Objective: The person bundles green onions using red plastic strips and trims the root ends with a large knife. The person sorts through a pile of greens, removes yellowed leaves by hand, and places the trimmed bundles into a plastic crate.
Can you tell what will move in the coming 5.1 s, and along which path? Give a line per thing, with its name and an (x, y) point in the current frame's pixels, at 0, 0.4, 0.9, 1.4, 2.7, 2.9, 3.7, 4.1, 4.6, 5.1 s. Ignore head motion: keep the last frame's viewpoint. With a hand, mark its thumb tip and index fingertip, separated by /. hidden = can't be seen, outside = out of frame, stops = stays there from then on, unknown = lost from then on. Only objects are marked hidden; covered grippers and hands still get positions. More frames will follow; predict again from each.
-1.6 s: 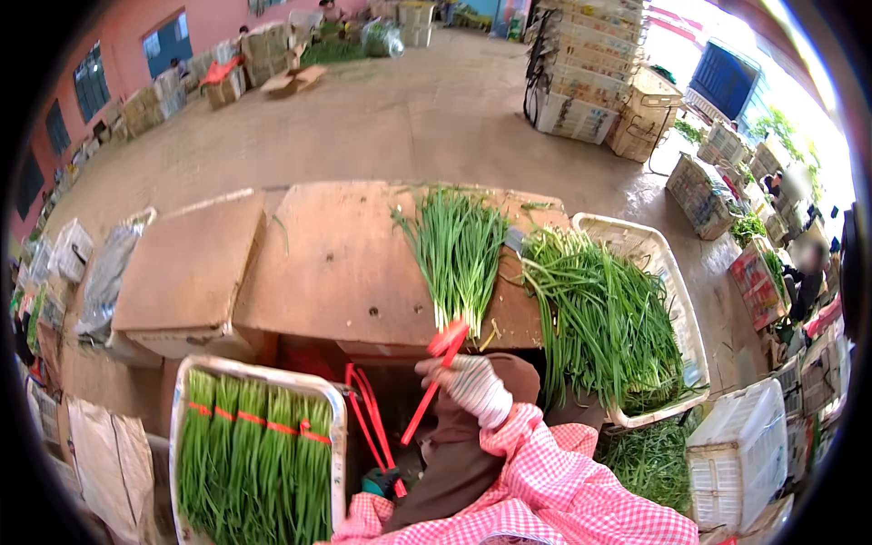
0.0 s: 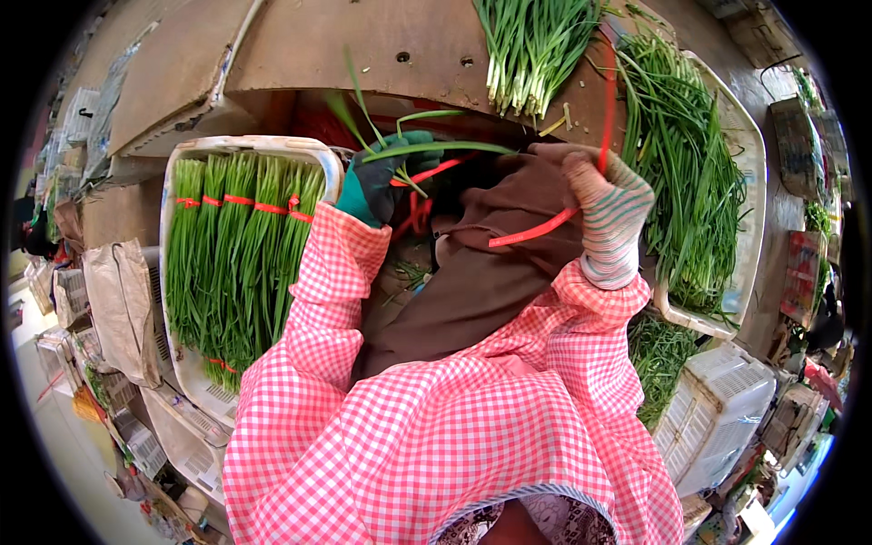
red plastic strip: (604, 157) (458, 196) (539, 187) (511, 188) (667, 117) (648, 115) (609, 182) (683, 155) (611, 133) (606, 136)
bunch of red plastic strips: (420, 188) (360, 188) (360, 188) (360, 188) hidden hidden hidden hidden hidden hidden
single green onion stalk: (395, 147) (401, 160) (483, 150) (464, 148) (655, 97) (634, 108) (586, 103) (542, 4) (515, 61) (526, 78)
left hand: (404, 145)/(422, 136) (407, 138)/(449, 130) (462, 210)/(468, 185) (473, 170)/(491, 165) (696, 108)/(672, 83) (668, 60)/(647, 53) (587, 122)/(591, 127) (542, 21)/(541, 8) (508, 83)/(505, 74) (511, 125)/(507, 120)
right hand: (567, 155)/(551, 151) (454, 216)/(458, 201) (504, 206)/(483, 210) (489, 218)/(472, 225) (628, 109)/(613, 111) (610, 123)/(596, 119) (604, 110)/(594, 81) (655, 136)/(649, 122) (590, 131)/(581, 123) (585, 138)/(576, 132)

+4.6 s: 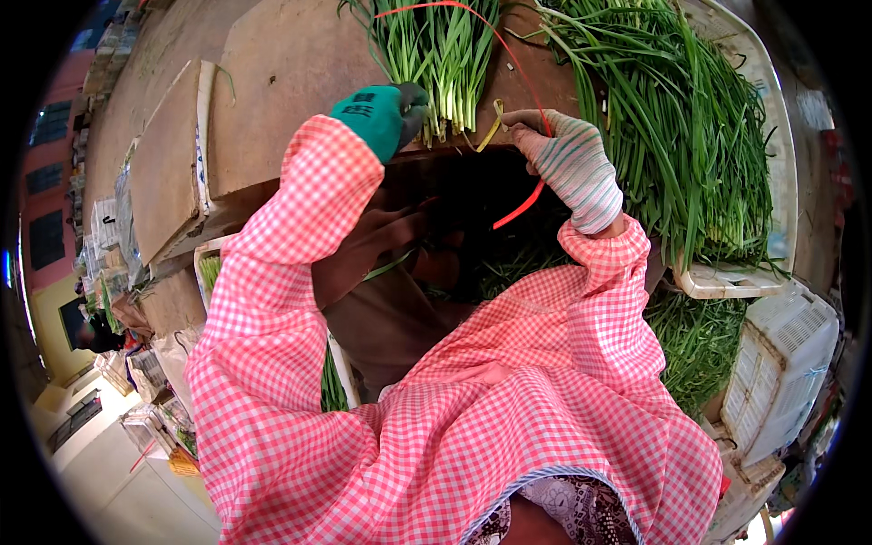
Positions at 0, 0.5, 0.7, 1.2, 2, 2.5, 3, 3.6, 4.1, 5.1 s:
red plastic strip: (544, 120) (543, 124) (502, 112) (441, 131) (468, 108) (527, 117) (527, 140) (361, 135) (355, 120) (355, 120)
single green onion stalk: (420, 82) (419, 108) (419, 133) hidden hidden hidden hidden hidden hidden hidden
trimmed green onion bunch: (441, 57) (441, 57) (441, 57) (441, 57) (436, 35) (444, 10) (374, 9) (403, 49) (382, 62) (402, 57)
left hand: (420, 110)/(418, 98) (420, 168)/(419, 161) (408, 178)/(409, 169) (409, 185)/(409, 172) (447, 88)/(419, 71) (444, 96)/(411, 65) (370, 57)/(385, 61) (329, 113)/(330, 70) (277, 116)/(263, 92) (273, 102)/(289, 96)
right hand: (519, 128)/(511, 119) (519, 136)/(511, 130) (492, 147)/(487, 142) (435, 144)/(436, 142) (463, 116)/(459, 107) (508, 149)/(504, 137) (537, 173)/(529, 158) (358, 124)/(376, 123) (398, 135)/(392, 121) (425, 134)/(420, 126)

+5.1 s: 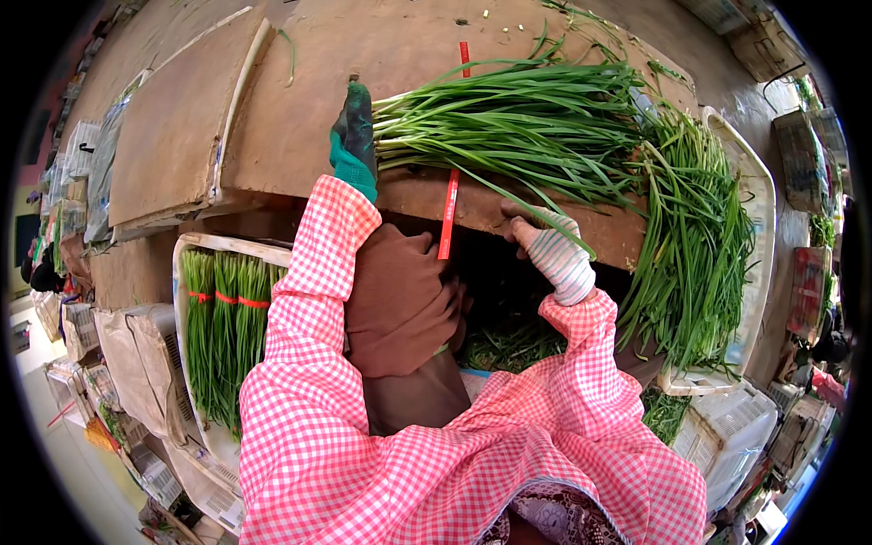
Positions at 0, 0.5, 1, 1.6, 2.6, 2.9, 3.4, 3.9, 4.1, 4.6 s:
trimmed green onion bunch: (504, 123) (511, 125) (528, 115) (568, 111) stops
untrimmed green onion bunch: hidden hidden hidden hidden (650, 194) (652, 207) (655, 224) (637, 222) (635, 219) (650, 225)
left hand: (349, 103)/(361, 102) (379, 110)/(360, 91) (463, 141)/(457, 83) (642, 213)/(628, 201) (646, 141)/(642, 137) (652, 149)/(655, 157) (686, 147)/(683, 154) (652, 144)/(652, 149) (626, 153)/(630, 152) (642, 155)/(648, 159)
right hand: (517, 221)/(508, 206) (507, 223)/(499, 207) (591, 247)/(591, 230) (711, 282)/(718, 264) (722, 211)/(730, 196) (744, 222)/(748, 209) (687, 189)/(693, 176) (712, 191)/(710, 177) (704, 191)/(704, 173) (678, 170)/(670, 154)

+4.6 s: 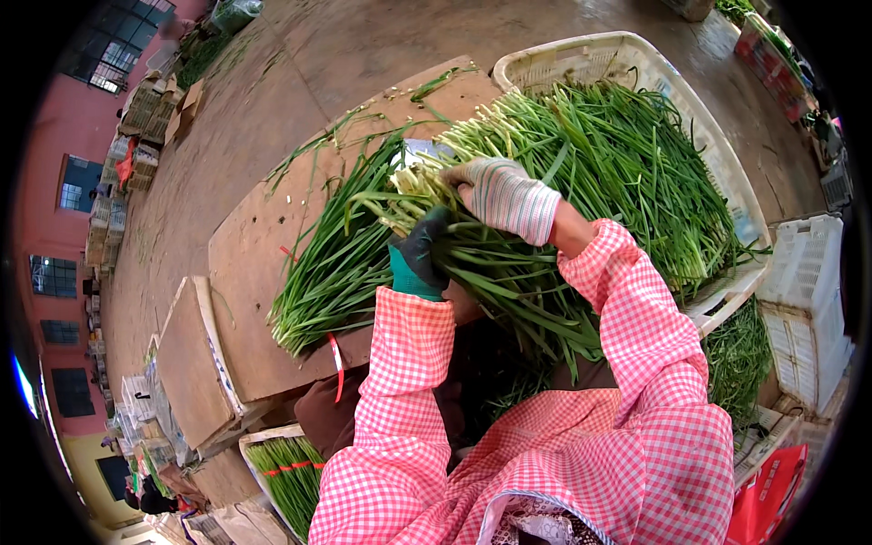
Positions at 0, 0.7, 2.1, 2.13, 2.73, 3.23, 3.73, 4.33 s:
untrimmed green onion bunch: (484, 256) (480, 253) (345, 352) (359, 346) (600, 246) (530, 302) (376, 329) (426, 195)
left hand: (424, 213)/(441, 203) (425, 232)/(427, 216) (276, 333)/(273, 288) (298, 306)/(295, 268) (576, 444)/(493, 281) (442, 344)/(501, 287) (275, 299)/(305, 285) (480, 245)/(450, 159)
right hand: (457, 192)/(444, 184) (481, 163)/(470, 156) (488, 259)/(464, 210) (482, 278)/(449, 213) (572, 239)/(585, 204) (616, 263)/(592, 206) (506, 379)/(499, 357) (414, 253)/(412, 193)

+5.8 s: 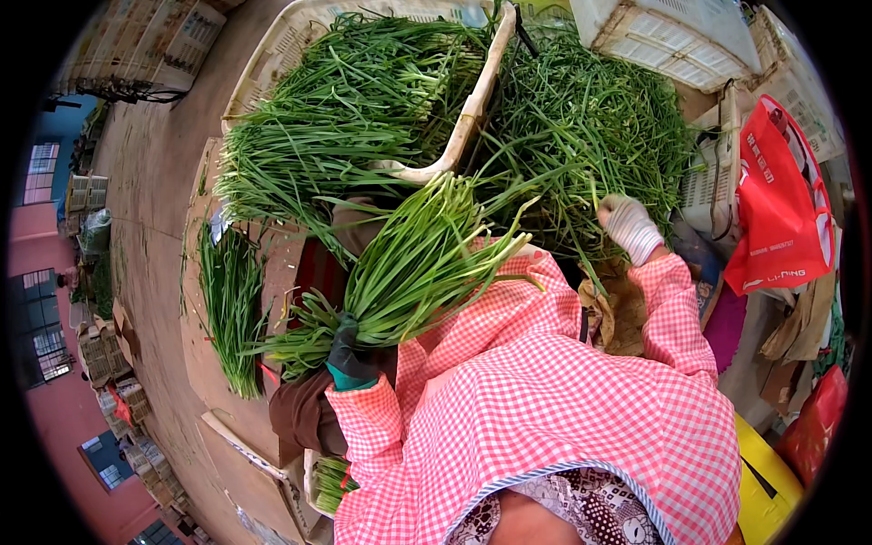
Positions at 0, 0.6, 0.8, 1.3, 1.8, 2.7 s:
untrimmed green onion bunch: (398, 279) (401, 289) (379, 289) (390, 270) (400, 254) (386, 279)
left hand: (349, 328)/(354, 307) (350, 333)/(349, 310) (317, 348)/(316, 331) (327, 300)/(336, 279) (330, 286)/(338, 259) (300, 316)/(303, 304)
right hand: (595, 215)/(597, 207) (514, 180)/(518, 185) (592, 179)/(595, 176) (485, 247)/(479, 243) (458, 172)/(455, 133) (601, 214)/(591, 209)

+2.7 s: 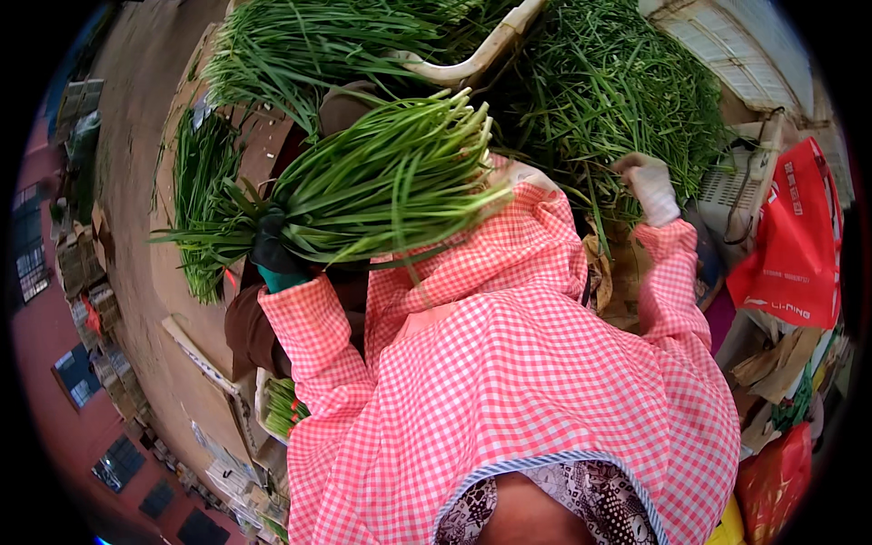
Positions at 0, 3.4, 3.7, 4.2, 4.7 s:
untrimmed green onion bunch: (375, 184) (381, 163) (391, 157) (390, 155) (412, 147)
left hand: (270, 213)/(276, 200) (320, 192)/(335, 174) (321, 193)/(336, 175) (319, 190)/(333, 174) (326, 179)/(346, 156)
right hand: (625, 173)/(614, 165) (410, 74)/(400, 60) (536, 46)/(512, 48) (444, 77)/(445, 49) (534, 69)/(527, 73)

